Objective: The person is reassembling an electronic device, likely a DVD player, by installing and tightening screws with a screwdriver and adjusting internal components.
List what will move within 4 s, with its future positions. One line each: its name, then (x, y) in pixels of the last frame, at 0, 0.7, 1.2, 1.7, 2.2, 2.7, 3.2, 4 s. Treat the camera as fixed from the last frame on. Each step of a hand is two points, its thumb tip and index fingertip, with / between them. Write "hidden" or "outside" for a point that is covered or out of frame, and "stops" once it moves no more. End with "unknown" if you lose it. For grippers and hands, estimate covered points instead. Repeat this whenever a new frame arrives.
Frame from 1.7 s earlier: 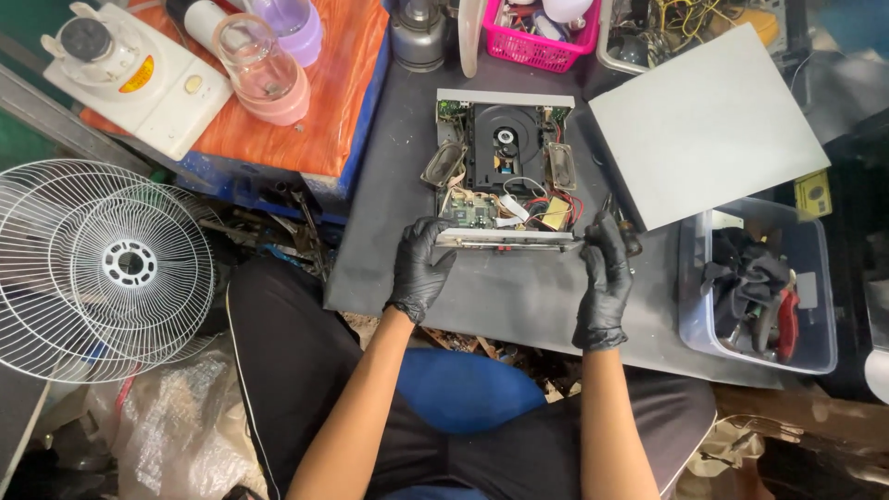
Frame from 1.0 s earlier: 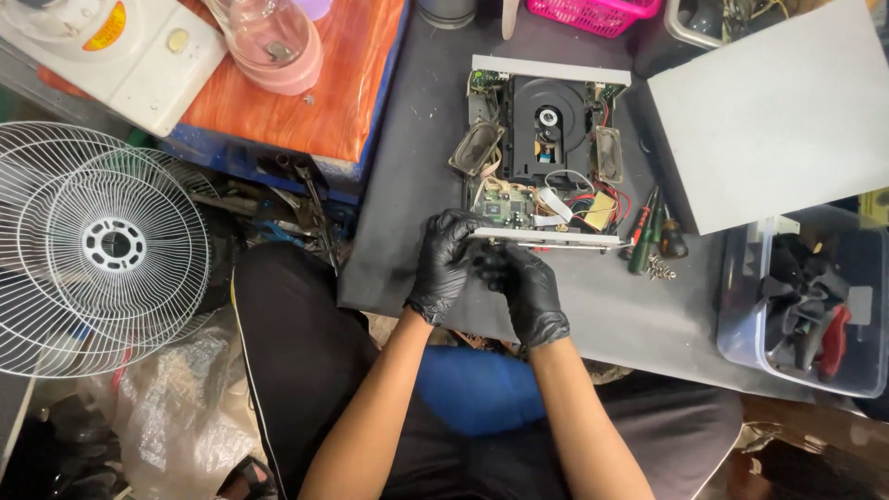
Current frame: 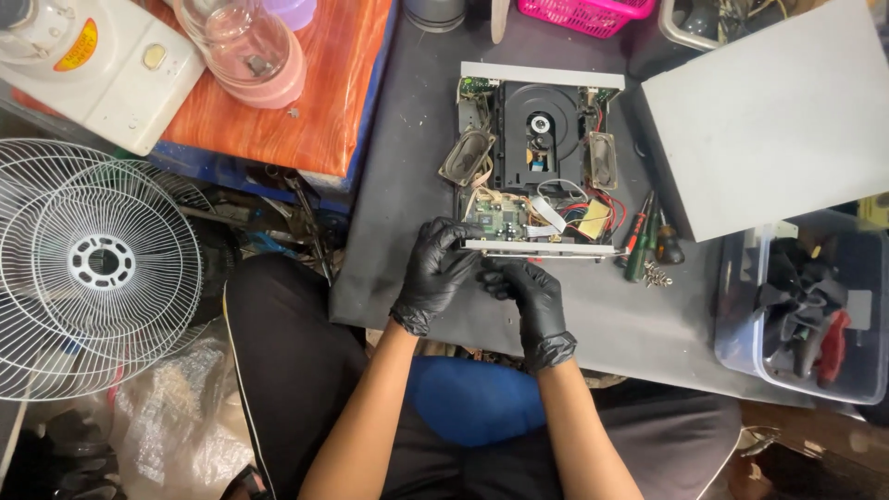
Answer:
green-handled screwdriver: (640, 246) (640, 246) (641, 251) (633, 247) (535, 274) (560, 264) (556, 256) (529, 257)
left hand: (485, 250)/(484, 231) (507, 269)/(511, 241) (501, 273)/(505, 242) (508, 270)/(502, 242) (489, 267)/(494, 265) (501, 275)/(498, 253) (488, 261)/(477, 239) (484, 255)/(471, 242)
right hand: (502, 263)/(493, 267) (636, 269)/(646, 263) (637, 273)/(644, 264) (651, 275)/(656, 264) (568, 287)/(567, 264) (572, 267)/(574, 248) (553, 260)/(572, 243) (517, 260)/(528, 245)

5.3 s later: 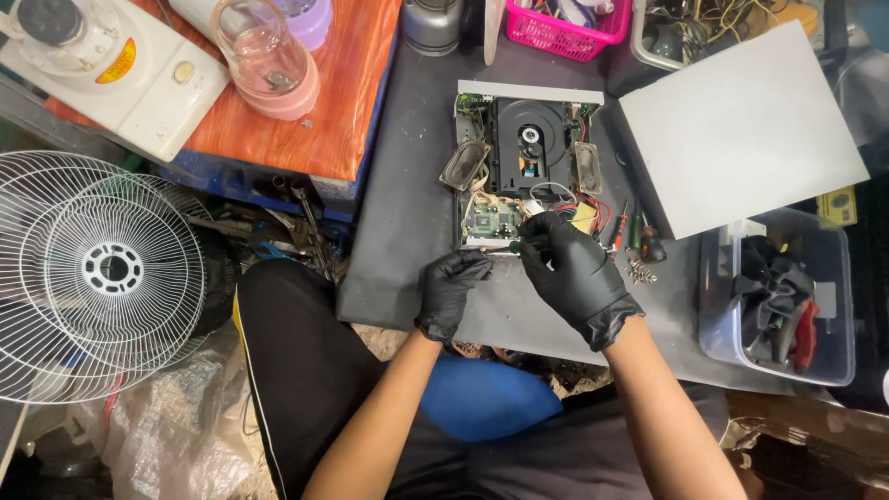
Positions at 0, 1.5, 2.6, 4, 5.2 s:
right hand: (522, 248)/(524, 230) (498, 233)/(521, 234) (491, 253)/(508, 232) (481, 251)/(512, 233) (491, 250)/(509, 233)

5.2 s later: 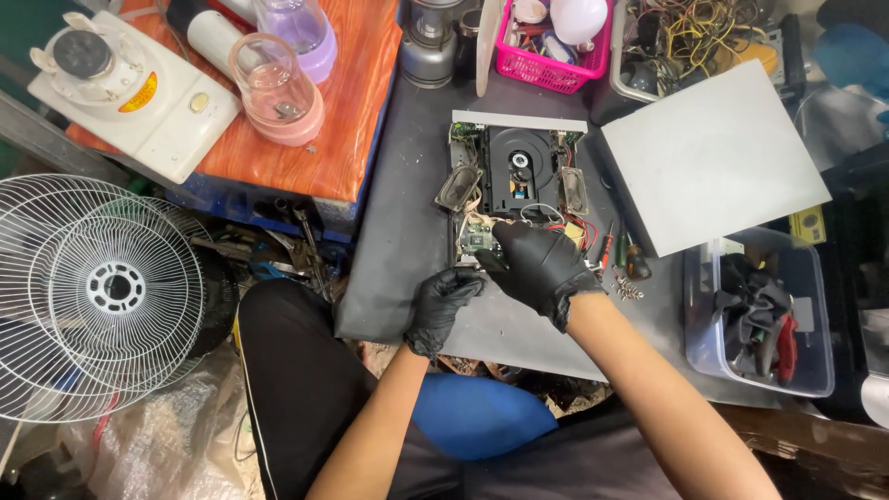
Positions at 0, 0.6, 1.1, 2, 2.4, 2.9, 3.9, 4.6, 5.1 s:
right hand: (486, 264)/(502, 248) (488, 254)/(497, 235) (483, 254)/(489, 226) (488, 259)/(490, 231) (488, 252)/(495, 232) (493, 243)/(505, 245) (480, 252)/(497, 231) (495, 253)/(507, 235) (475, 259)/(490, 227)

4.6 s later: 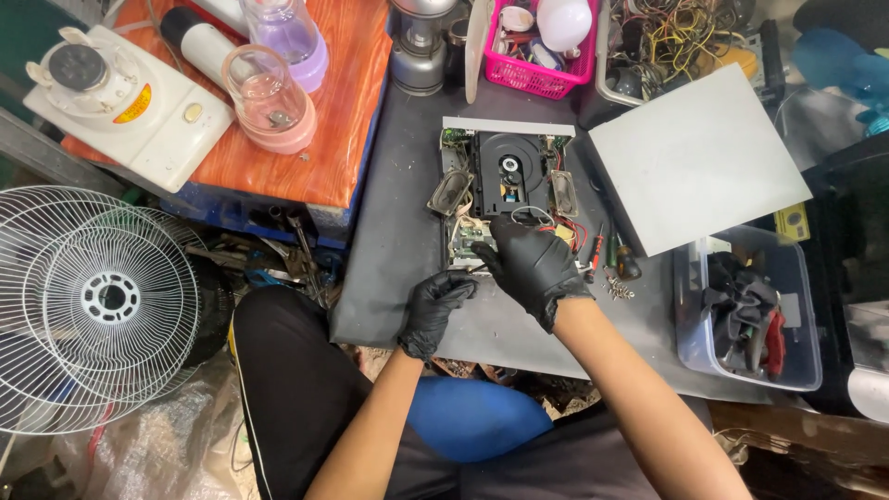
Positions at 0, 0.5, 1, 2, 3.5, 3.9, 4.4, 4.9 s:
right hand: (485, 256)/(497, 239) (467, 263)/(480, 231) (480, 271)/(476, 246) (483, 257)/(476, 238) (488, 262)/(482, 245) stops

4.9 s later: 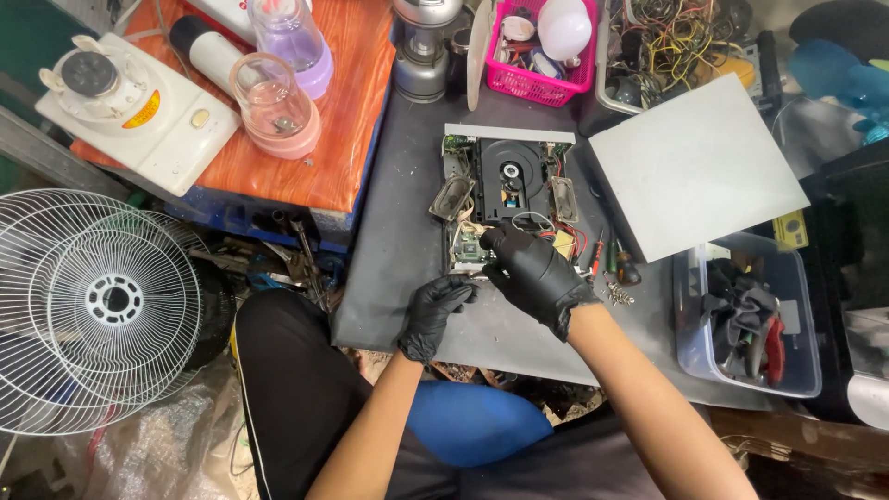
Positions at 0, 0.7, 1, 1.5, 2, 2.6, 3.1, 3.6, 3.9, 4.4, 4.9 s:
green-handled screwdriver: (493, 264) (492, 264) (492, 264) (492, 265) (493, 266) (494, 265) (494, 267) (496, 266) (506, 269) (513, 269) (502, 270)
right hand: (488, 271)/(484, 246) (482, 266)/(492, 248) (488, 271)/(481, 250) (483, 270)/(471, 254) (486, 267)/(481, 241) (478, 270)/(480, 240) (488, 276)/(480, 249) (484, 276)/(483, 250) (498, 265)/(496, 252) (500, 267)/(501, 243) (491, 266)/(488, 251)

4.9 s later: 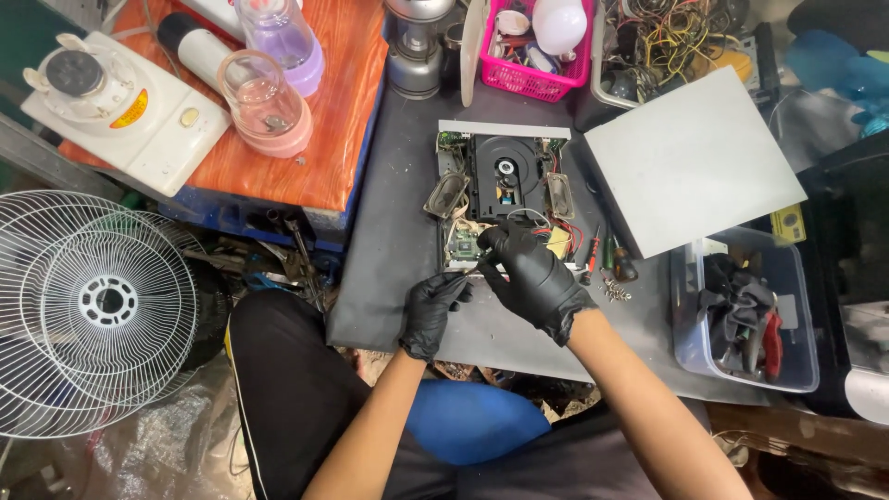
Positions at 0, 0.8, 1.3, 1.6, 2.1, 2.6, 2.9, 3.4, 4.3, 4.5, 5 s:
green-handled screwdriver: (497, 268) (491, 266) (492, 266) (491, 266) (490, 265) (489, 265) (489, 266) (490, 268) (496, 268) (509, 262) (587, 239)
right hand: (485, 264)/(482, 249) (482, 270)/(473, 237) (479, 273)/(482, 236) (483, 268)/(476, 239) (476, 276)/(471, 241) (474, 270)/(477, 242) (479, 264)/(477, 240) (480, 266)/(476, 243) (491, 265)/(485, 253) (512, 260)/(510, 246) (597, 249)/(608, 245)

